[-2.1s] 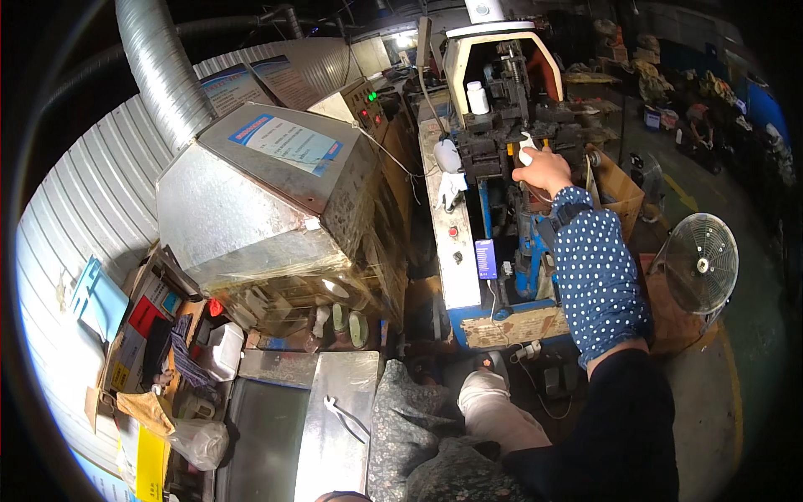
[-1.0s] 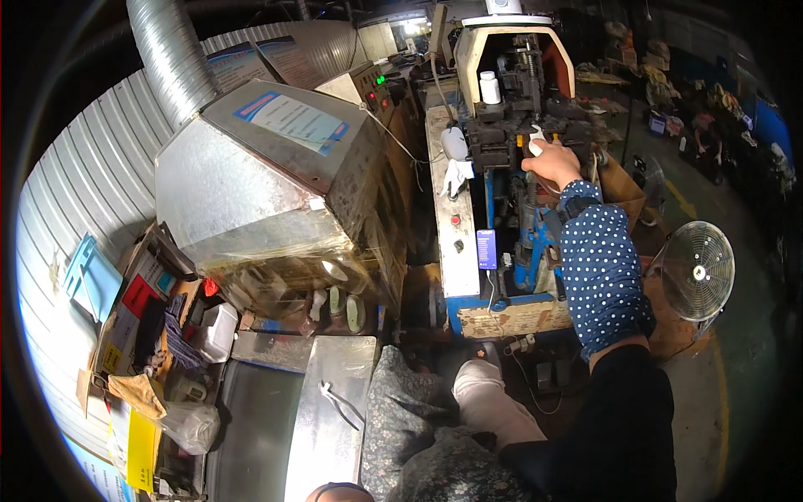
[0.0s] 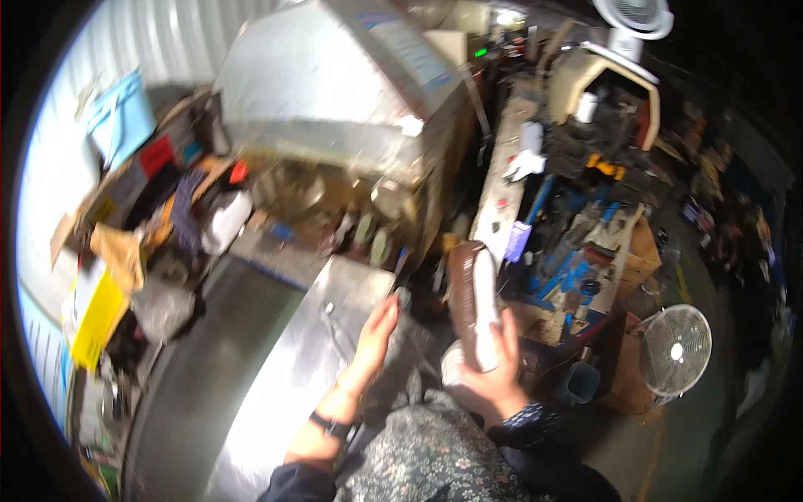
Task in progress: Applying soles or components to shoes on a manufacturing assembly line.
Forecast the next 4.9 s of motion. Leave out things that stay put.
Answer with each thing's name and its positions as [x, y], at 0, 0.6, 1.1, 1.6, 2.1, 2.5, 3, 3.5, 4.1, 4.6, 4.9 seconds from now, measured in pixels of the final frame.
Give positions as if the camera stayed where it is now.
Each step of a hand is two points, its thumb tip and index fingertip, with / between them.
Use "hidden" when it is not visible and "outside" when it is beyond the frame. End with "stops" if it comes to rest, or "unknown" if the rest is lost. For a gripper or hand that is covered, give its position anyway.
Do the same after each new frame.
brown loafer on green last: [476, 305] [398, 387] [390, 383] [346, 434] [268, 241] [304, 216] [298, 223] stops
brown loafer on green last: [339, 233] [339, 233] [339, 233] [339, 233] [339, 233] [339, 233] [326, 214] [323, 224] stops
left hand: [387, 309]/[394, 302] [389, 344]/[401, 345] [376, 339]/[390, 340] [297, 437]/[310, 434] [264, 246]/[257, 243] [312, 228]/[303, 218] [333, 237]/[316, 211] [322, 293]/[322, 285] [274, 423]/[265, 410] [179, 501]/outside [180, 449]/[187, 451]
right hand: [462, 365]/[489, 325] [391, 357]/[381, 343] [387, 346]/[379, 334] [374, 382]/[364, 372] [451, 378]/[450, 374] [449, 383]/[449, 379] [446, 386]/[448, 383] [442, 382]/[443, 381] [435, 395]/[437, 394] [446, 388]/[448, 388] [442, 395]/[444, 394]

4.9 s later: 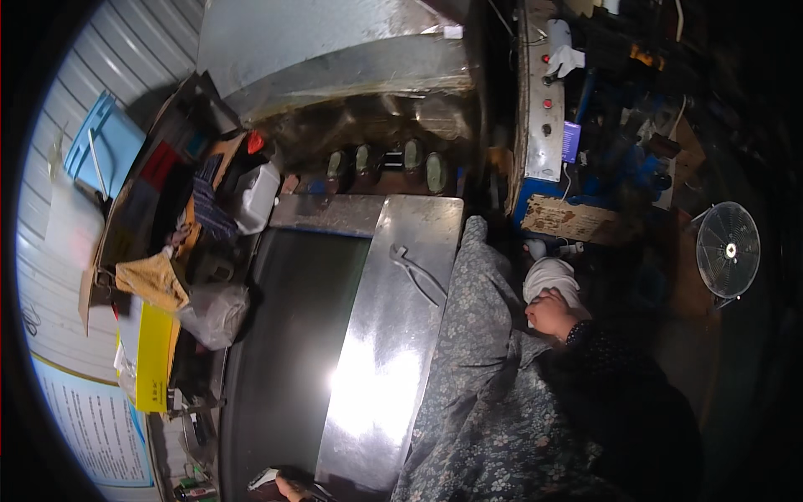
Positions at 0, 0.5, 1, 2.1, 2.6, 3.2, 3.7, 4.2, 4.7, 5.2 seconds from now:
brown loafer on green last: [266, 481] [347, 345] [550, 340] [495, 328] [496, 326] [502, 317] [485, 321] [517, 367] [521, 357] [511, 369]
left hand: [273, 449]/[280, 448] [364, 392]/[363, 379] [484, 264]/[504, 271] [479, 294]/[462, 269] [485, 302]/[469, 276] [449, 275]/[458, 259] [466, 318]/[441, 297] [504, 344]/[508, 321] [537, 352]/[527, 344] [536, 349]/[529, 340]
right hand: [531, 318]/[532, 317] [453, 263]/[443, 241] [501, 322]/[499, 288] [507, 310]/[509, 319] [502, 297]/[494, 313] [505, 323]/[501, 299] [482, 347]/[485, 297] [536, 346]/[511, 333] [531, 328]/[530, 326] [418, 285]/[425, 280]

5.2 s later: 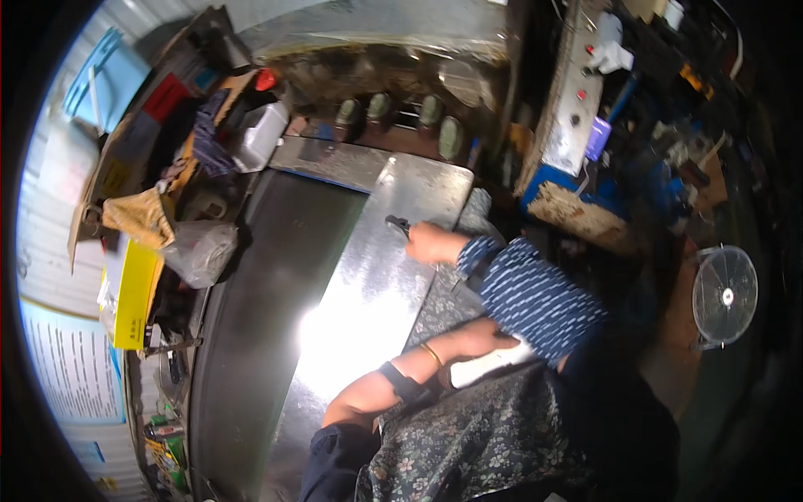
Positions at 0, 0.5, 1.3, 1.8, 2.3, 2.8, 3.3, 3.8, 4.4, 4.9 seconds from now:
brown loafer on green last: [487, 361] [510, 354] [522, 351] [511, 353] [494, 352] [502, 336] [554, 288] [753, 142] [743, 143] [713, 112]
metal lasting pliers: [408, 231] [569, 347] [551, 338] [553, 336] [440, 248] [378, 270] stops
left hand: [515, 342]/[510, 330] [518, 351]/[520, 327] [537, 321]/[532, 334] [532, 342]/[521, 325] [468, 388]/[478, 338] [459, 361]/[458, 321] [460, 260]/[455, 243] [475, 327]/[475, 312] stops
right hand: [408, 252]/[415, 247] [572, 370]/[573, 374] [548, 353]/[552, 346] [549, 352]/[553, 350] [455, 281]/[454, 260] [518, 296]/[524, 304] [558, 335]/[557, 290] [701, 163]/[717, 138] [679, 158]/[695, 132] [675, 136]/[694, 115]

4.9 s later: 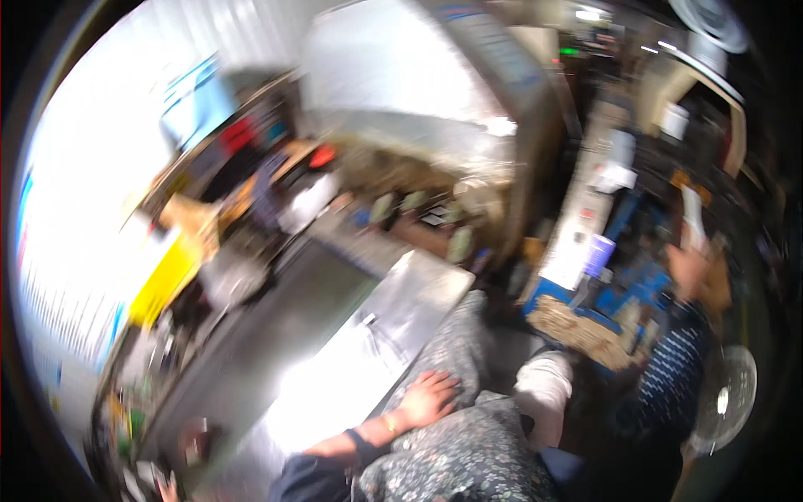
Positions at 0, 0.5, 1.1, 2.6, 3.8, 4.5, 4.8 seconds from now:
brown loafer on green last: [689, 220] hidden hidden [695, 254] stops
brown loafer on green last: [196, 442] [196, 442] [200, 440] [420, 377] [455, 384] [445, 382] [439, 383]
left hand: [453, 405]/[459, 390] [331, 384]/[332, 382] [225, 431]/[214, 424] [448, 352]/[446, 317] [462, 356]/[460, 331] [427, 326]/[428, 347] [446, 328]/[432, 343]
right hand: [672, 249]/[693, 226] [653, 260]/[654, 243] [549, 373]/[551, 369] [456, 382]/[469, 353] [464, 377]/[474, 362] [486, 338]/[473, 346] [456, 318]/[462, 321]

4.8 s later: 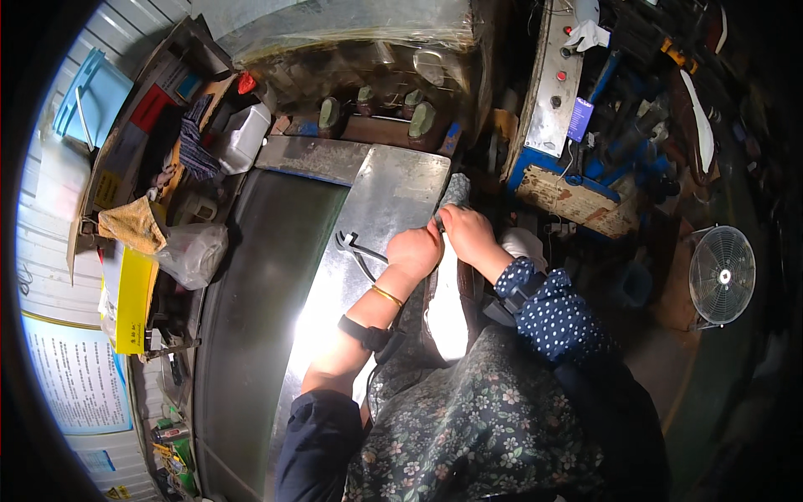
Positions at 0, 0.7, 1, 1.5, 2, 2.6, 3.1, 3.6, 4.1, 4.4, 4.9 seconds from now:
brown loafer on green last: [694, 123] [694, 123] [690, 106] [534, 175] [497, 335] [376, 116] stops
brown loafer on green last: [448, 295] [358, 277] [362, 288] [355, 296] [355, 296] [367, 278] [485, 207] [678, 115] [694, 109] [681, 114] [679, 104]
left hand: [436, 227]/[424, 247] [368, 311]/[335, 277] [386, 345]/[380, 315] [451, 275]/[452, 251] [468, 346]/[460, 301] [365, 269]/[347, 262] [501, 286]/[460, 225] [463, 316]/[467, 297] [450, 311]/[454, 304] [452, 309]/[456, 301] [452, 305]/[457, 298]
right hand: [444, 214]/[451, 215] [574, 155]/[572, 153] [681, 133]/[699, 116] [542, 259]/[580, 198] [529, 329]/[504, 312] [388, 193]/[389, 170] [499, 244]/[492, 204] [670, 159]/[687, 125] [687, 121]/[692, 96] [666, 122]/[678, 98] [664, 120]/[676, 93]

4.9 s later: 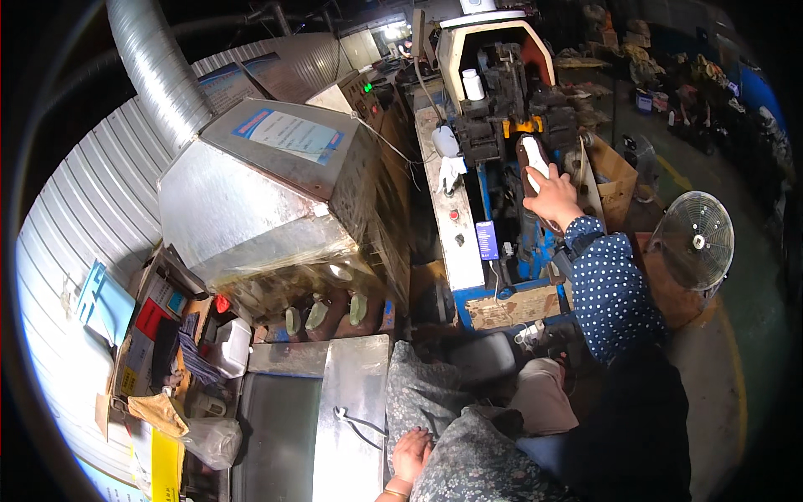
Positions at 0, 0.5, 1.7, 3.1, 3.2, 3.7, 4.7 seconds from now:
brown loafer on green last: [536, 176] [532, 151] [529, 147] [534, 151] [535, 152] [469, 283] [405, 398]
left hand: [428, 443]/[430, 437] [369, 500]/[361, 481] outside outside outside [422, 376]/[416, 360] [379, 419]/[372, 406]
right hand: [531, 201]/[531, 167] [523, 174]/[526, 144] [519, 164]/[523, 135] [528, 165]/[529, 137] [533, 177]/[532, 146] [486, 341]/[491, 293] [436, 368]/[423, 378]

